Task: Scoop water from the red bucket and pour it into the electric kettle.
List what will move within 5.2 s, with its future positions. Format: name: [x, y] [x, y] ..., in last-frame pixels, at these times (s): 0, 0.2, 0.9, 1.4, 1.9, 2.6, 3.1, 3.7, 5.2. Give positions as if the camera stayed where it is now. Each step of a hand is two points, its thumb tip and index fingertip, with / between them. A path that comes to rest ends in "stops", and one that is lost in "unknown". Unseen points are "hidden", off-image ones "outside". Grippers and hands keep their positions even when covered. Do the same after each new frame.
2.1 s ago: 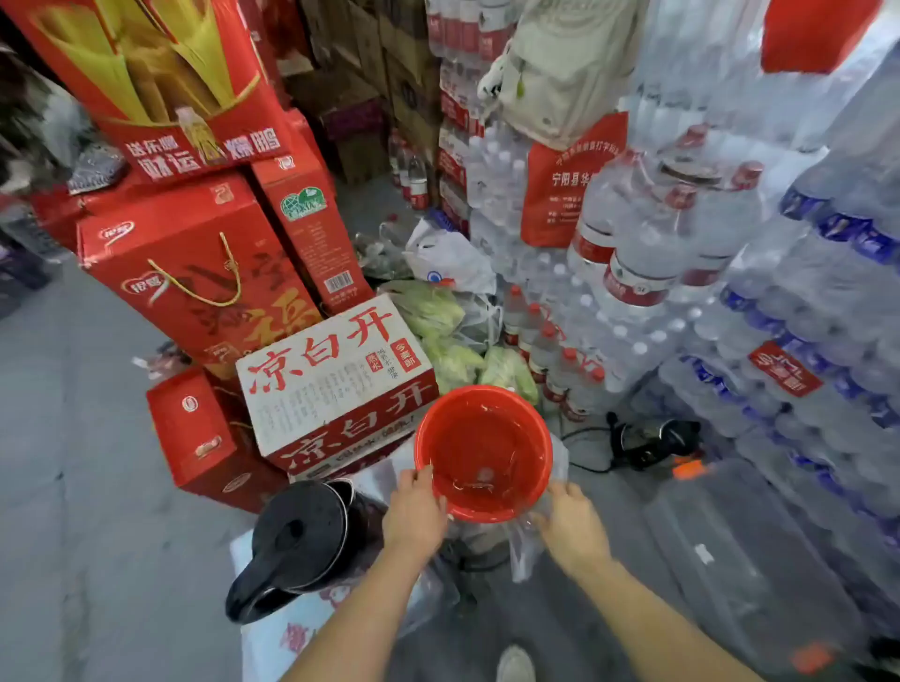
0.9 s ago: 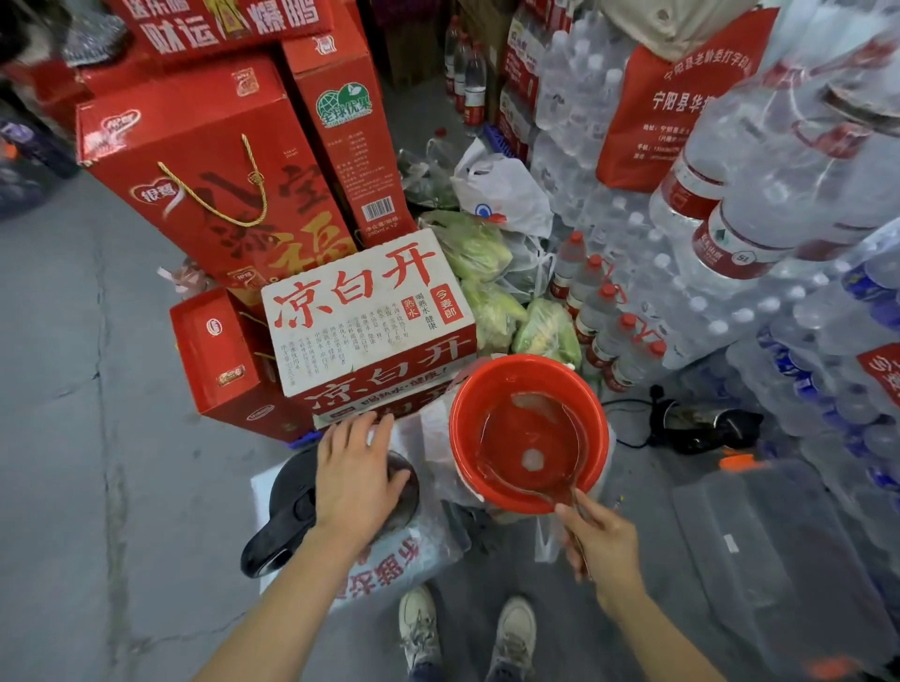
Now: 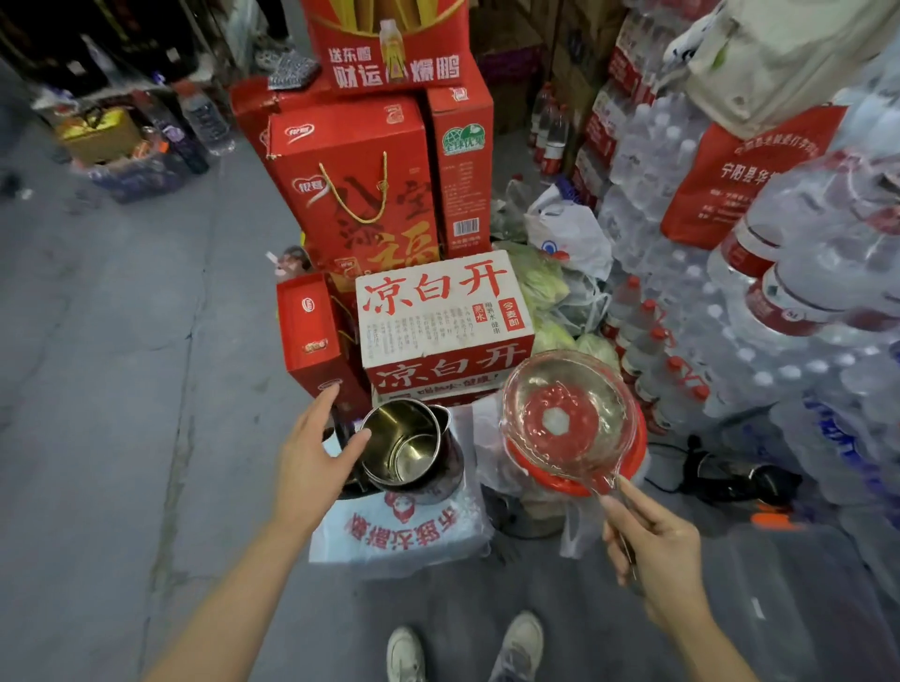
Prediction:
black and red electric kettle: [408, 450] [400, 452] [383, 458] [383, 459] [385, 458] [395, 455] [406, 450] [406, 450] [396, 457]
clear plastic water scoop: [568, 416] [518, 425] [450, 429] [450, 422] [440, 413] [420, 399] [556, 429] [564, 423] [457, 393]
left hand: [370, 429]/[338, 385] [335, 443]/[309, 409] [318, 459]/[292, 418] [322, 458]/[291, 415] [322, 458]/[291, 415] [320, 457]/[295, 417] [318, 462]/[298, 427] [318, 461]/[294, 425] [324, 453]/[296, 420]
right hand: [603, 499]/[621, 463] [556, 511]/[574, 473] [481, 502]/[503, 464] [478, 493]/[497, 460] [466, 497]/[478, 463] [502, 491]/[470, 441] [605, 454]/[591, 411] [592, 471]/[609, 448] [497, 457]/[509, 416]

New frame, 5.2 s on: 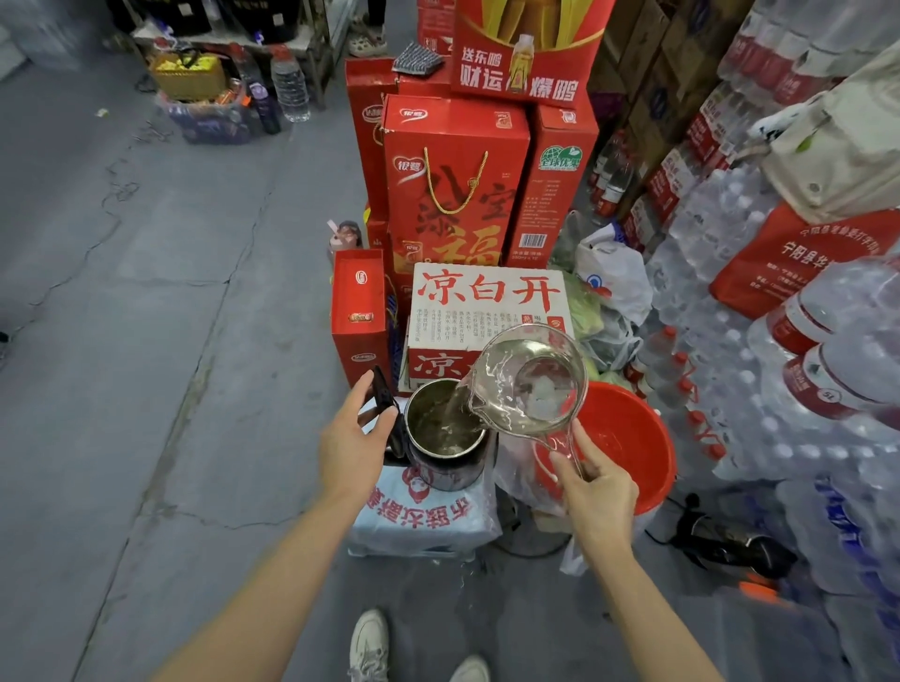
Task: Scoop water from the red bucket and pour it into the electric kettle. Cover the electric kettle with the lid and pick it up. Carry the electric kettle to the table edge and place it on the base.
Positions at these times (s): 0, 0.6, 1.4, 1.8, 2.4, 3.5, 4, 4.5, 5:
black and red electric kettle: [446, 430] [445, 428] [446, 428] [454, 425] [446, 424] [441, 438] [538, 509] outside hidden
clear plastic water scoop: [529, 381] [515, 375] [517, 376] [617, 438] [593, 463] [593, 454] stops
left hand: [392, 406]/[371, 370] [391, 408]/[370, 371] [394, 409]/[370, 369] [466, 452]/[446, 403] [423, 450]/[430, 415] [415, 449]/[412, 417] [478, 524]/[495, 448] outside unknown
right hand: [553, 450]/[576, 413] [542, 443]/[557, 404] [542, 439]/[560, 414] [612, 486]/[646, 479] [586, 491]/[605, 499] [489, 458]/[493, 434] [564, 576]/[611, 539] outside unknown

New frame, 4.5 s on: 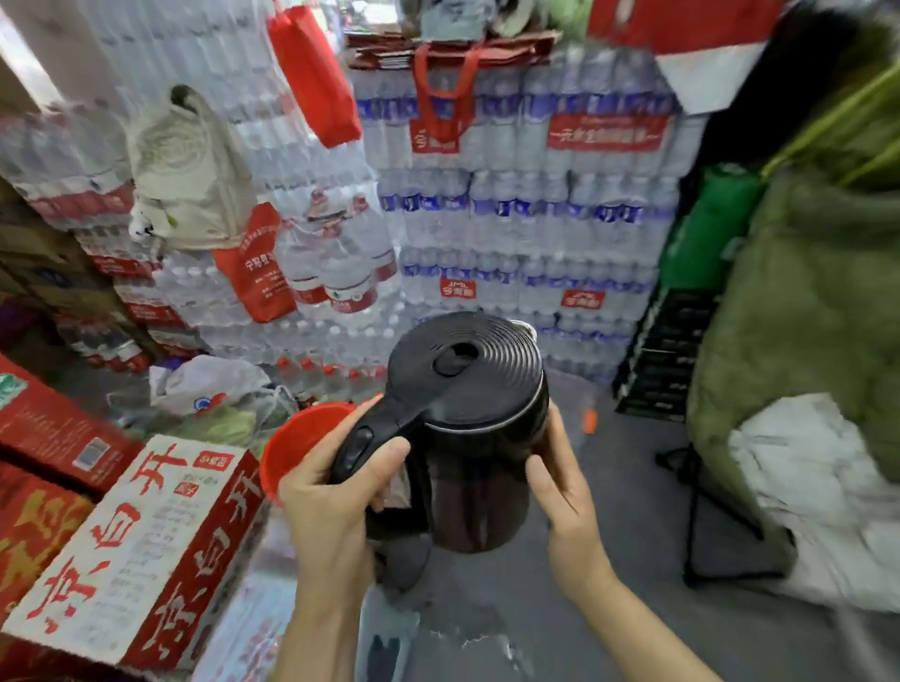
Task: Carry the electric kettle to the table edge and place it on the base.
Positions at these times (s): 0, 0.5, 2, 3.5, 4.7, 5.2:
black and red electric kettle: [467, 429] [818, 477] outside hidden outside outside
left hand: [419, 448]/[381, 399] [782, 442]/[762, 389] outside unknown
right hand: [525, 452]/[543, 398] [874, 536]/outside outside unknown

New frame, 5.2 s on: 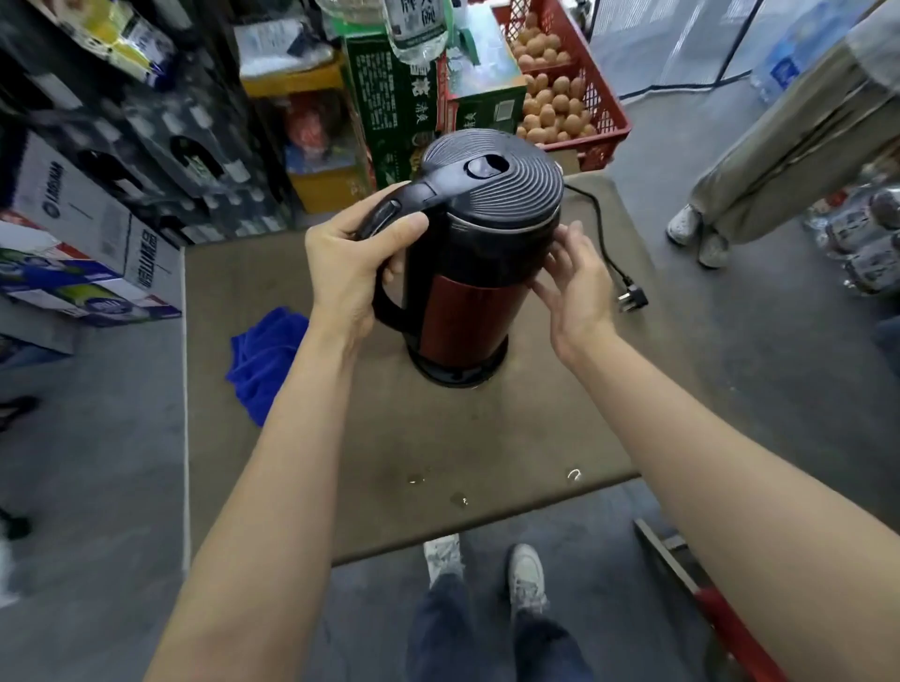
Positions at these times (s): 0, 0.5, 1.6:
black and red electric kettle: [474, 250] [486, 270] [468, 275]
left hand: [418, 220]/[405, 192] [413, 251]/[410, 220] [381, 258]/[369, 229]
right hand: [567, 228]/[532, 227] [562, 221]/[536, 215] [542, 260]/[516, 238]

